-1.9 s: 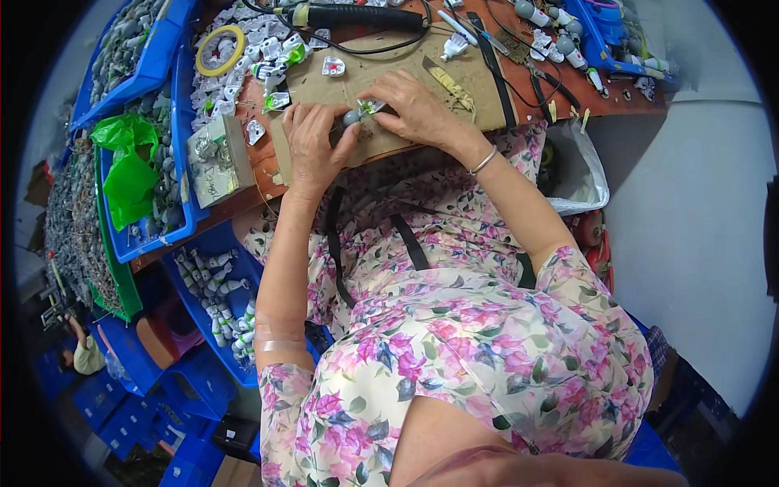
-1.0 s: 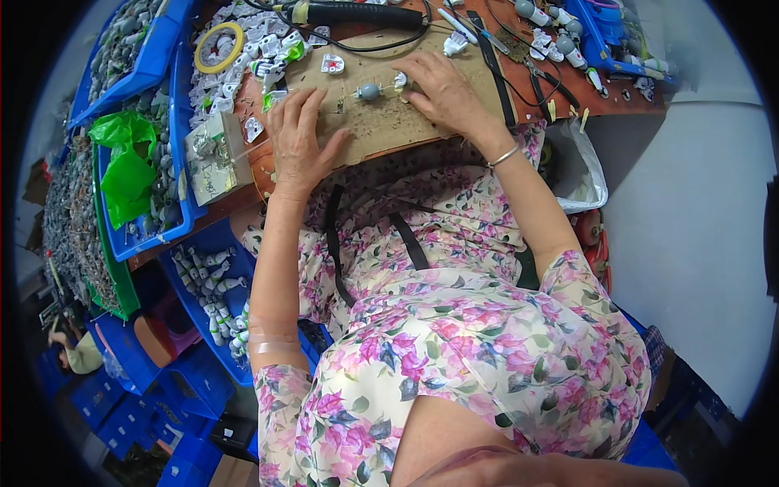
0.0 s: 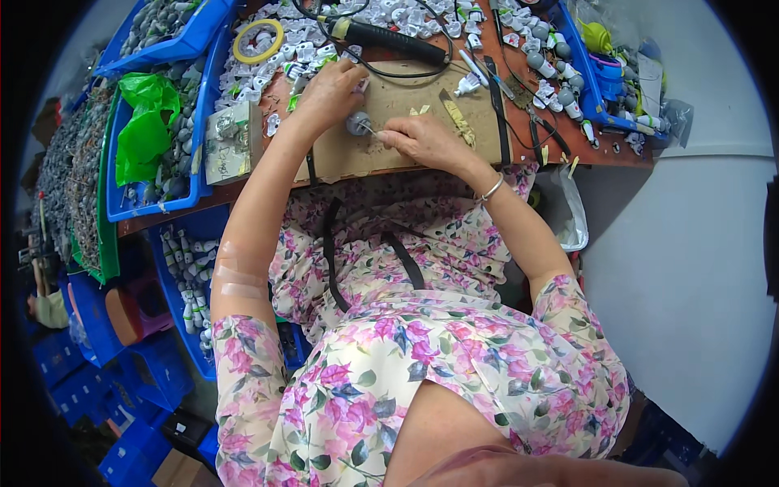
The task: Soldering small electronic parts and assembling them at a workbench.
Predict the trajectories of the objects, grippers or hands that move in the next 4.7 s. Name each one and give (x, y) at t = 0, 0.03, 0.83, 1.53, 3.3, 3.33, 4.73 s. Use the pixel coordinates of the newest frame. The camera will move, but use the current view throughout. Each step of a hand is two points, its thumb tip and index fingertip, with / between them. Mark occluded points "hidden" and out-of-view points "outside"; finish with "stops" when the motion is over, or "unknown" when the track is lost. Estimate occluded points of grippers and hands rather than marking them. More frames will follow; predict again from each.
grey ball-jointed toy limb assembly with wire: (360, 124) (361, 124) (408, 103) (361, 204) (372, 171) (370, 170) (351, 152)
white plastic shell with red dot: (362, 85) (361, 85) (351, 147) (352, 153) (349, 142) (348, 141) (337, 140)
left hand: (356, 91)/(364, 68) (356, 91)/(364, 70) (347, 154)/(345, 119) (351, 185)/(359, 183) (352, 150)/(356, 150) (350, 148)/(356, 147) (333, 141)/(341, 138)
right hand: (379, 136)/(392, 138) (382, 138)/(395, 142) (423, 86)/(419, 110) (367, 165)/(375, 188) (355, 143)/(358, 134) (355, 143)/(358, 134) (363, 154)/(361, 136)

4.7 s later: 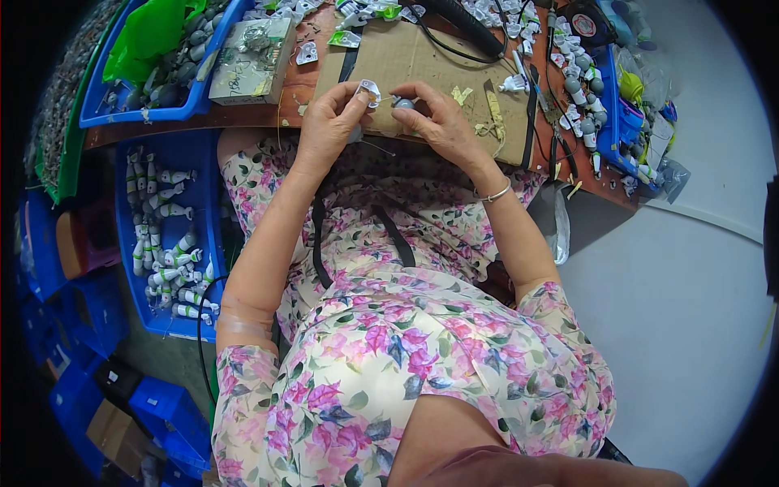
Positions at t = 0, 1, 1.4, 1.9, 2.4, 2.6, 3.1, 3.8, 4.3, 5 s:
grey ball-jointed toy limb assembly with wire: (380, 110) (382, 107) (378, 109) (400, 101) (382, 107) (381, 105) (373, 105) (353, 137) (355, 129) (354, 120)
white plastic shell with red dot: (369, 93) (373, 96) (368, 96) (387, 90) (372, 94) (372, 95) (375, 99) (369, 120) (361, 114) (358, 101)
black corded electric screwdriver: (464, 23) (464, 23) (464, 23) (464, 23) (464, 23) (464, 23) (464, 23) (464, 23) (464, 23) outside
left hand: (366, 93)/(372, 93) (369, 96)/(375, 94) (363, 95)/(370, 94) (386, 92)/(390, 94) (368, 95)/(376, 93) (367, 95)/(375, 94) (371, 98)/(378, 95) (369, 84)/(383, 104) (354, 82)/(370, 100) (356, 67)/(369, 82)
right hand: (395, 116)/(395, 97) (406, 100)/(400, 93) (400, 113)/(397, 92) (417, 109)/(416, 93) (399, 114)/(398, 93) (399, 106)/(400, 86) (384, 95)/(389, 81) (368, 108)/(347, 72) (389, 29)/(400, 3) outside

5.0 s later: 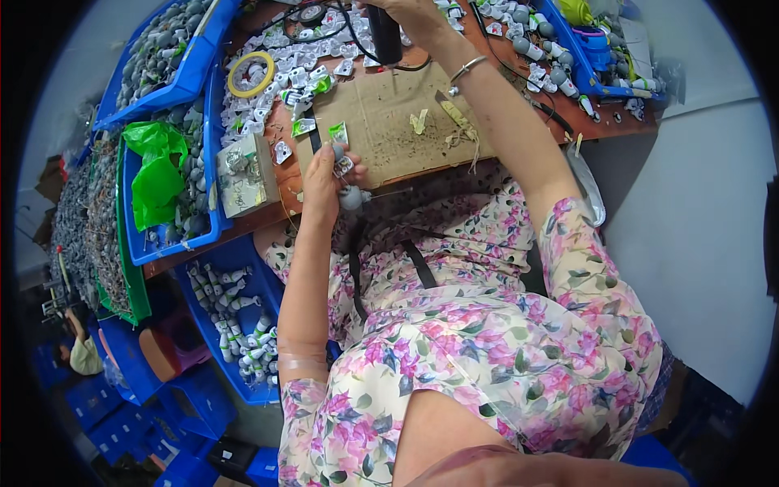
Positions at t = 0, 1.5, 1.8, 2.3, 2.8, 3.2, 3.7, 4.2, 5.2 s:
grey ball-jointed toy limb assembly with wire: (348, 183) (358, 170) stops
white plastic shell with red dot: (343, 166) (352, 153) stops
black corded electric screwdriver: (383, 27) (334, 72) (335, 70) (339, 70) (365, 60) stops
right hand: outside (306, 66)/(332, 10) (314, 70)/(342, 16) (317, 82)/(339, 27) (344, 56)/(368, 1) (349, 51)/(367, 5) (349, 65)/outside (344, 71)/outside (358, 52)/(365, 10)

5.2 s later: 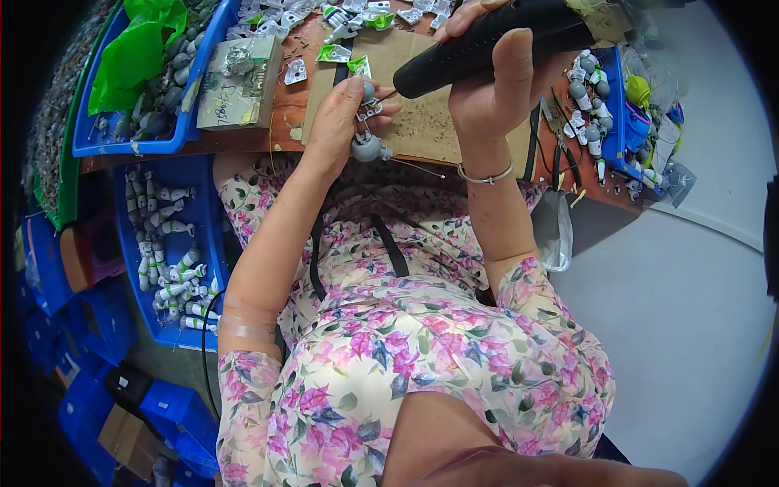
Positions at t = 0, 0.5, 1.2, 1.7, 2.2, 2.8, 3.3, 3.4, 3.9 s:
grey ball-jointed toy limb assembly with wire: (366, 130) (367, 130) (367, 132) (368, 130) (369, 130) (371, 133) (371, 134) (373, 133) (385, 124)
black corded electric screwdriver: (509, 37) (502, 32) (441, 37) (454, 42) (472, 43) (460, 60) (446, 69) (452, 65) outside
left hand: (353, 75)/(376, 85) (355, 75)/(377, 86) (363, 71)/(377, 80) (358, 73)/(376, 82) (359, 73)/(378, 84) (361, 72)/(379, 80) (363, 76)/(379, 83) (365, 75)/(381, 82) (375, 72)/(386, 81)
right hand: (525, 28)/outside (502, 9)/outside (356, 65)/outside (401, 57)/outside (424, 46)/outside (427, 107)/(395, 43) (409, 136)/(383, 53) (409, 134)/(389, 53) outside

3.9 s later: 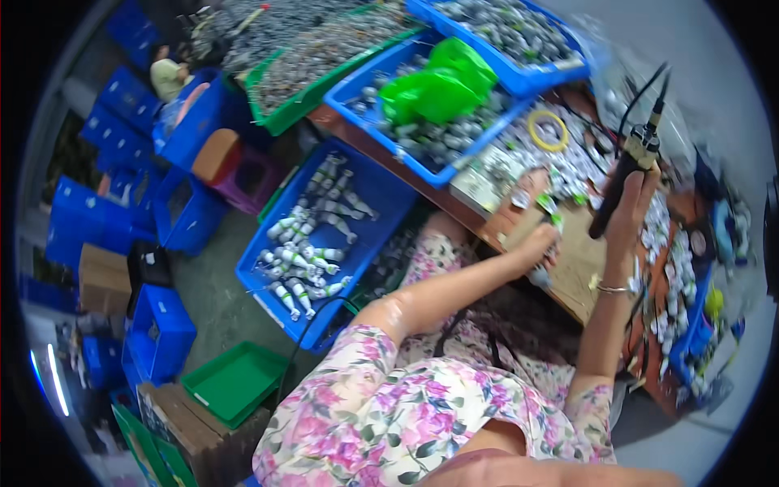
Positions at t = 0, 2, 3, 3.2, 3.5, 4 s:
grey ball-jointed toy limb assembly with wire: (542, 268) (561, 259) (552, 259) (554, 261) stops
white plastic shell with red dot: hidden (548, 249) (551, 255) (553, 258) (561, 261) (559, 259)
black corded electric screwdriver: (624, 180) (605, 204) stops
left hand: (555, 228)/(556, 238) (540, 235)/(544, 229) (553, 243)/(556, 233) (556, 244)/(559, 236) stops
right hand: (631, 175)/(632, 159) (569, 269)/(570, 261) (572, 253)/(545, 272) (577, 255)/(551, 269) (585, 257)/(562, 271) (585, 261)/(560, 272)

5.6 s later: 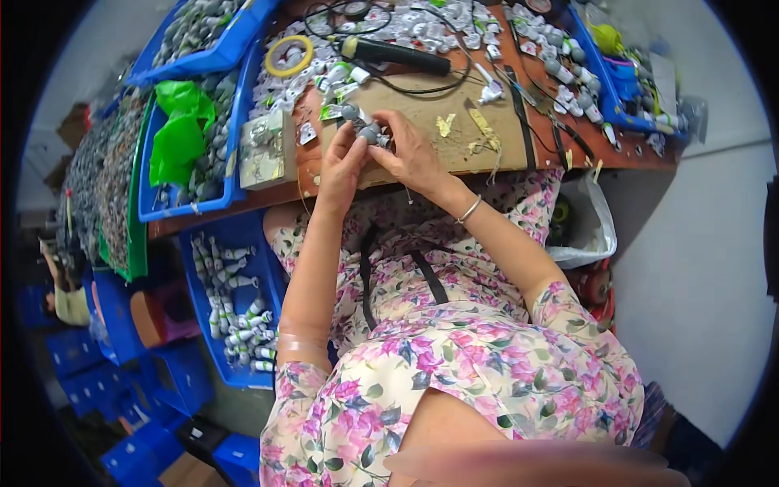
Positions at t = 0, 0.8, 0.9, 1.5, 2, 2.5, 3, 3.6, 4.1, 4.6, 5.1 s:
grey ball-jointed toy limb assembly with wire: (364, 127) (338, 142) (338, 141) (341, 136) (332, 121) (306, 91) (293, 97) (325, 84) (324, 73) (322, 79) (322, 83)
white plastic shell with red dot: (362, 123) (337, 138) (338, 137) (341, 139) (334, 125) hidden hidden hidden hidden hidden hidden
left hand: (356, 138)/(358, 119) (331, 147)/(334, 129) (324, 147)/(331, 132) (335, 147)/(336, 131) (323, 145)/(312, 124) (329, 134)/(298, 106) (304, 133)/(279, 107) (334, 119)/(305, 86) (352, 125)/(318, 87) (347, 128)/(312, 88) (346, 135)/(324, 82)
right hand: (369, 149)/(374, 117) (355, 169)/(352, 143) (358, 165)/(354, 137) (350, 140)/(342, 114) (341, 125)/(341, 101) (314, 98)/(318, 74) (296, 102)/(296, 79) (324, 80)/(324, 61) (331, 89)/(333, 71) (332, 93)/(333, 75) (343, 95)/(339, 80)

